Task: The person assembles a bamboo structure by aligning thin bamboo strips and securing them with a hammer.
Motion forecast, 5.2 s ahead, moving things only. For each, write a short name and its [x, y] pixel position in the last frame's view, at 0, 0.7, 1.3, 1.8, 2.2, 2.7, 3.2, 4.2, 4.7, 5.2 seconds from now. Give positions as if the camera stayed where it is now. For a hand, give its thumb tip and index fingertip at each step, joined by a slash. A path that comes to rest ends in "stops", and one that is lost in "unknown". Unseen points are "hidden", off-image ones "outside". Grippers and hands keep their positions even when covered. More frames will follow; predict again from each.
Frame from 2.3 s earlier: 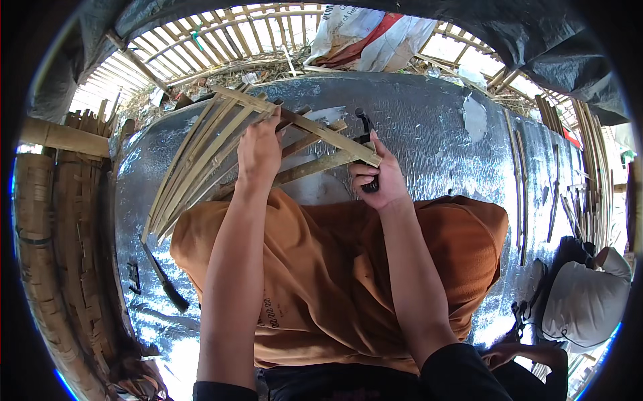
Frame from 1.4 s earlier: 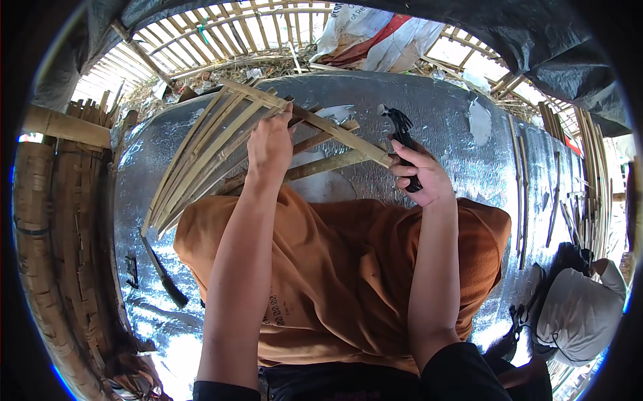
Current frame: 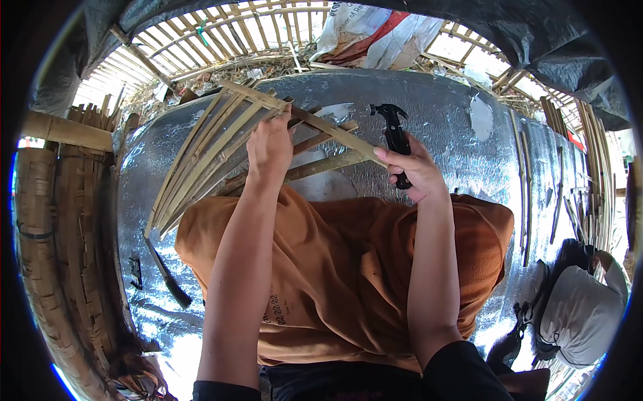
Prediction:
fan-shaped bamboo slat frame: [256, 148] [257, 149] [257, 149] [257, 146] [256, 146] [255, 147] [243, 150] [237, 155] [233, 153] [250, 149]
left hand: [288, 131]/[288, 106] [286, 131]/[287, 106] [288, 131]/[288, 106] [289, 132]/[286, 107] [287, 131]/[288, 106] [291, 134]/[290, 107] [287, 121]/[291, 105] [288, 126]/[294, 103] [284, 107]/[278, 86] [220, 106]/[221, 103]
right hand: [375, 150]/[391, 143] [377, 148]/[391, 142] [376, 150]/[391, 143] [374, 151]/[387, 141] [374, 151]/[386, 140] [377, 153]/[386, 141] [377, 150]/[386, 142] [382, 149]/[389, 145] [386, 150]/[389, 139] [389, 159]/[392, 146]

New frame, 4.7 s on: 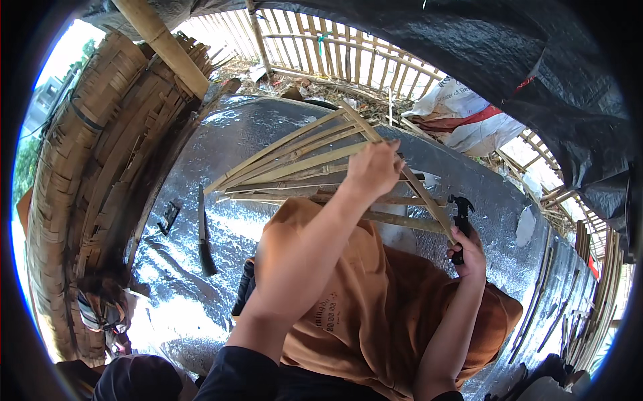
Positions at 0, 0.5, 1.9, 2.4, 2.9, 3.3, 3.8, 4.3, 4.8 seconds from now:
fan-shaped bamboo slat frame: [334, 172] [342, 174] [324, 178] [323, 178] [323, 178] [320, 178] [323, 177] stops
left hand: [396, 159]/[397, 139] [327, 123]/[327, 120] [320, 119]/[321, 115] [321, 118]/[329, 114] [322, 120]/[337, 112] [324, 115]/[328, 114] [327, 116]/[328, 116] [330, 115]/[329, 112] [330, 114]/[331, 104]
right hand: [453, 227]/[456, 220] [452, 235]/[456, 225] [458, 236]/[458, 224] [460, 235]/[459, 226] [461, 235]/[459, 225] [461, 234]/[459, 225] [463, 235]/[460, 225] stops

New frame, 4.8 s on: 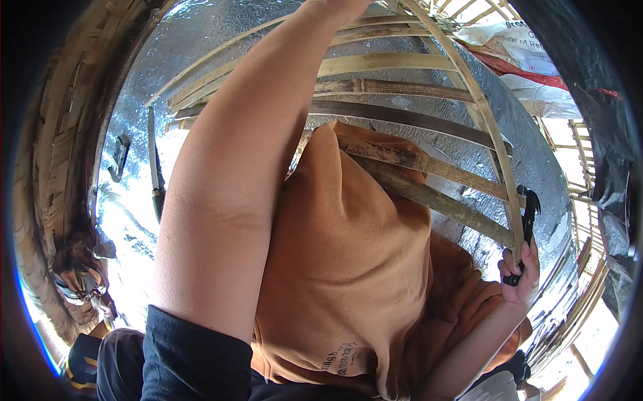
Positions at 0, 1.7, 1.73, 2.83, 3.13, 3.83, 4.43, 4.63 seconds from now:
left hand: [368, 2]/outside outside outside outside [360, 12]/[384, 3] [351, 13]/[377, 9] [380, 5]/outside [389, 16]/[378, 8]

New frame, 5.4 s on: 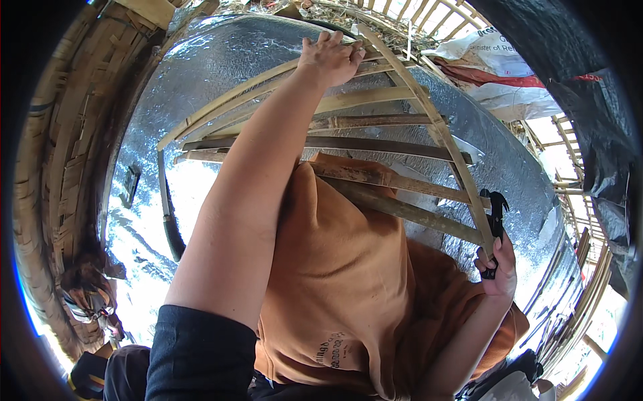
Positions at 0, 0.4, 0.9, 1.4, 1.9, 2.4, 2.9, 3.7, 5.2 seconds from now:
black claw hammer: [495, 229] [492, 229] [492, 229] [489, 229] [489, 228] [489, 223] [490, 224] [490, 223] [474, 204]
fan-shaped bamboo slat frame: [334, 123] [332, 122] [336, 122] [329, 123] [364, 126] [373, 127] [366, 125] [369, 128] [323, 129]
left hand: [358, 53]/[356, 44] [349, 48]/[334, 40] [340, 47]/[320, 41] [333, 47]/[314, 48] [293, 71]/[275, 71] [288, 73]/[274, 70] [282, 80]/[271, 63] [283, 75]/[270, 63] [238, 111]/[220, 93]
right hand: [497, 239]/[491, 221] [491, 239]/[488, 220] [489, 238]/[484, 218] [487, 239]/[483, 219] [480, 238]/[478, 222] [480, 235]/[477, 214] [480, 234]/[479, 212] [480, 233]/[478, 212] [460, 208]/[463, 197]

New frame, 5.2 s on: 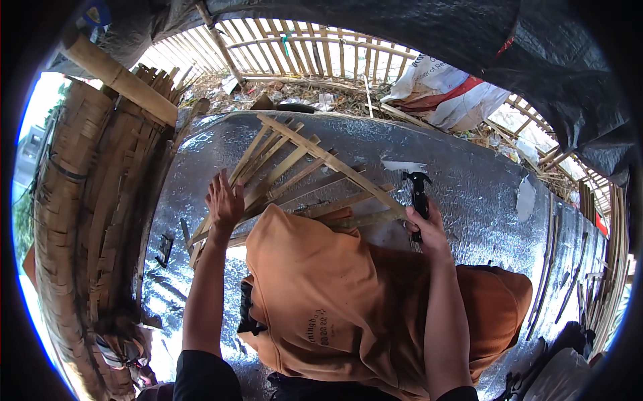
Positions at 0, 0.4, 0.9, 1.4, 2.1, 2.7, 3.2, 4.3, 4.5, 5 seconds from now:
black claw hammer: [419, 203] [419, 200] [431, 208] [430, 210] [417, 189] [416, 199] [408, 202] [440, 207] [447, 208] [425, 218]
fan-shaped bamboo slat frame: [291, 184] [284, 188] [276, 185] [269, 185] [270, 177] [281, 178] [294, 185] [282, 187] [280, 191] [293, 189]
left hand: [238, 185]/[224, 175] [239, 261]/[246, 250] [226, 281]/[240, 277] [238, 311]/[249, 299] [228, 383]/[218, 366] [179, 282]/[188, 292] [193, 280]/[190, 272] [316, 214]/[316, 192] [381, 230]/[385, 213] [380, 212]/[387, 193]
right hand: [405, 208]/[411, 201] [404, 206]/[411, 200] [421, 205]/[422, 203] [419, 207]/[424, 205] [407, 183]/[404, 182] [400, 197]/[404, 197] [395, 206]/[406, 199] [429, 208]/[432, 212] [440, 217]/[445, 218] [418, 225]/[427, 221]

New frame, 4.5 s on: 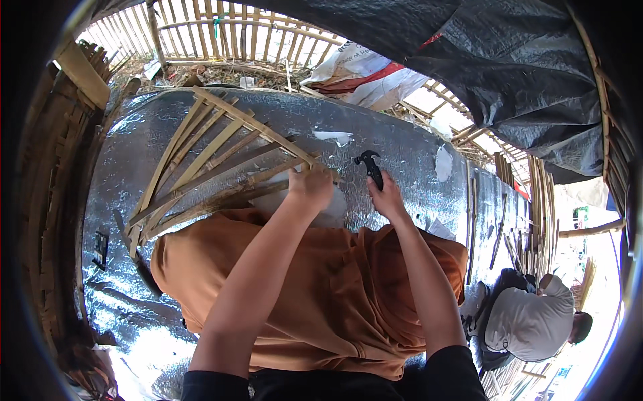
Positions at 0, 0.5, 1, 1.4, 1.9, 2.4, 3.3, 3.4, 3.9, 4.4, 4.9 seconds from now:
black claw hammer: [374, 172] [353, 184] [344, 176] [347, 174] [346, 179] [339, 189] [336, 192] [334, 191] [325, 174] stops
fan-shaped bamboo slat frame: [219, 165] [231, 163] [265, 162] [258, 161] [256, 160] [267, 155] [279, 138] [276, 136] [273, 137] [279, 141] [266, 134]
left hand: [317, 193]/[318, 179] [312, 180]/[318, 163] [306, 177]/[313, 164] [300, 178]/[315, 160] [299, 172]/[313, 149] [296, 156]/[307, 136] [281, 137]/[284, 116] [278, 136]/[281, 115] [274, 140]/[276, 118] [282, 142]/[285, 121] [269, 131]/[267, 120]
right hand: [368, 180]/[372, 182] [348, 190]/[355, 186] [333, 181]/[335, 177] [338, 182]/[338, 175] [336, 185]/[337, 178] [336, 186]/[328, 192] [340, 177]/[321, 190] [339, 176]/[320, 188] [331, 159]/[318, 172] [332, 166]/[318, 175] [329, 168]/[315, 179]

